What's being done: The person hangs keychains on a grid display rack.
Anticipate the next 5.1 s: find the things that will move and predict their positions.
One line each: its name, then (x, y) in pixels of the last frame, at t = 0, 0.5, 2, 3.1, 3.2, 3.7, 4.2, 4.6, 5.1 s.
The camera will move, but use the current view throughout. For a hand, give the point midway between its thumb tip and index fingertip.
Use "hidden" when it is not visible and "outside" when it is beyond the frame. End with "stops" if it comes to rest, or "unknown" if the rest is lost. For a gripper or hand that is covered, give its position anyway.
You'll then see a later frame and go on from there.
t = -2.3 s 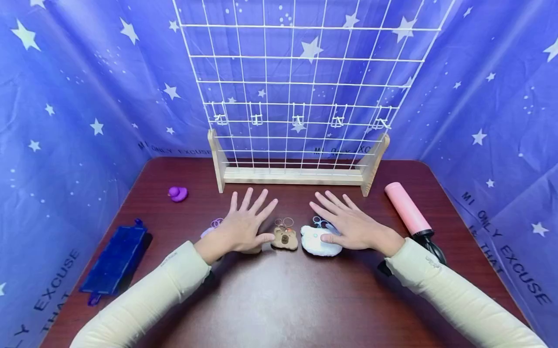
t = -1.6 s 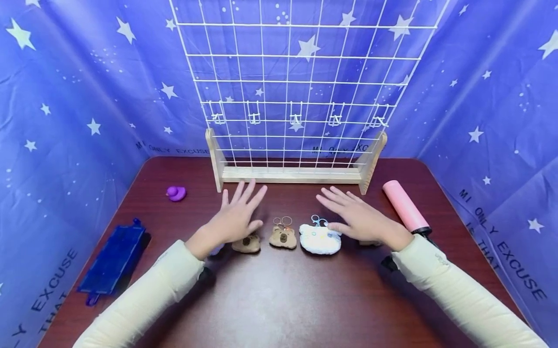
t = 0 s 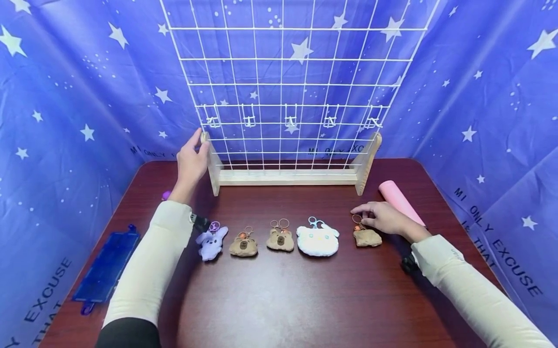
brown capybara plush keychain: (367, 237) (367, 237) (368, 238) (360, 194) (362, 193) (368, 172) (370, 157) (370, 154) (368, 150)
right hand: (363, 218) (363, 219) (370, 214) (380, 173) (381, 168) (387, 145) (389, 130) stops

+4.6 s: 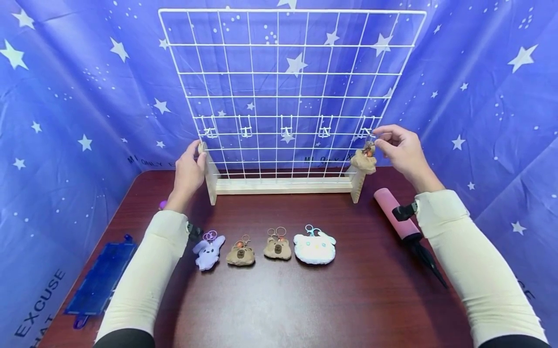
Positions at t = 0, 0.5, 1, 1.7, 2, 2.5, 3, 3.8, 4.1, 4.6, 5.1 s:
right hand: (380, 136) (379, 135) (381, 143) (371, 171) (359, 185) (336, 206) (327, 220) (324, 229) stops

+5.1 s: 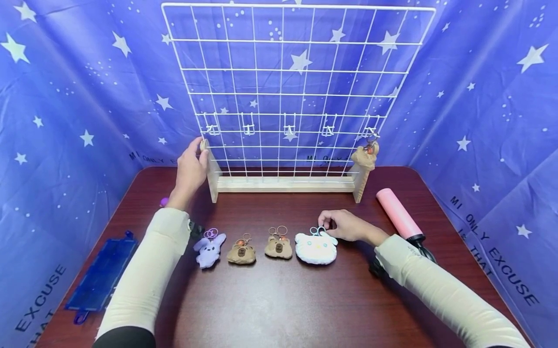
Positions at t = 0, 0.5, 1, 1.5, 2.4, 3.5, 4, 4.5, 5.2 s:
white plush keychain: (316, 249) (317, 249) (316, 249) (318, 247) (325, 219) (325, 181) (323, 167) (321, 163) (323, 162)
right hand: (328, 231) (331, 230) (331, 228) (331, 220) (338, 197) (340, 154) (339, 141) (339, 139) (342, 142)

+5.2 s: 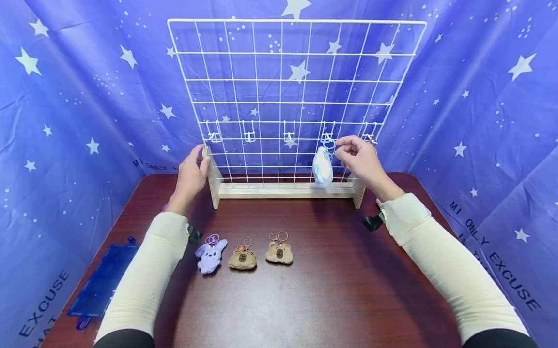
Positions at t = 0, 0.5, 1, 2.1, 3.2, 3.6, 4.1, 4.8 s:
right hand: (340, 148) (341, 162) (332, 184) (296, 226) (287, 236) (290, 236) (292, 236) (288, 229)

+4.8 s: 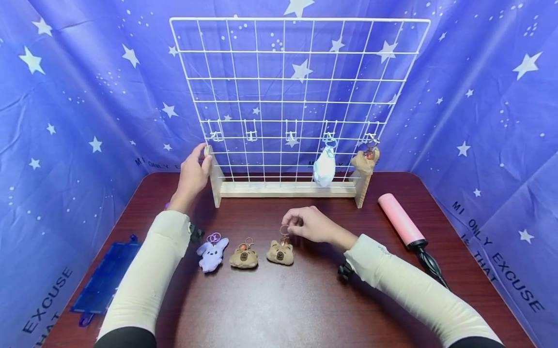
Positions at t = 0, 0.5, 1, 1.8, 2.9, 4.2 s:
brown capybara plush keychain: (280, 253) (288, 229) (287, 207) (290, 173) (288, 162) (290, 161)
right hand: (290, 228) (293, 216) (295, 190) (297, 153) (297, 139) (369, 149)

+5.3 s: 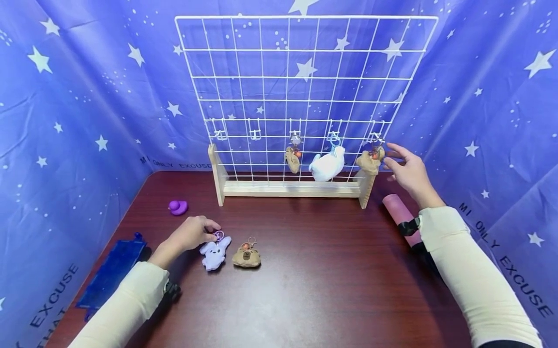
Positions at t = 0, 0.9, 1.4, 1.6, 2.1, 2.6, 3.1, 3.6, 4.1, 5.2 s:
purple bunny plush keychain: (214, 254) (215, 253) (215, 254) (218, 248) (226, 232) (238, 211) (247, 192) (258, 174) (259, 166) (258, 160)
left hand: (220, 235) (220, 234) (219, 229) (220, 225) (227, 211) (235, 191) (244, 170) (252, 150) (255, 141) (249, 146)

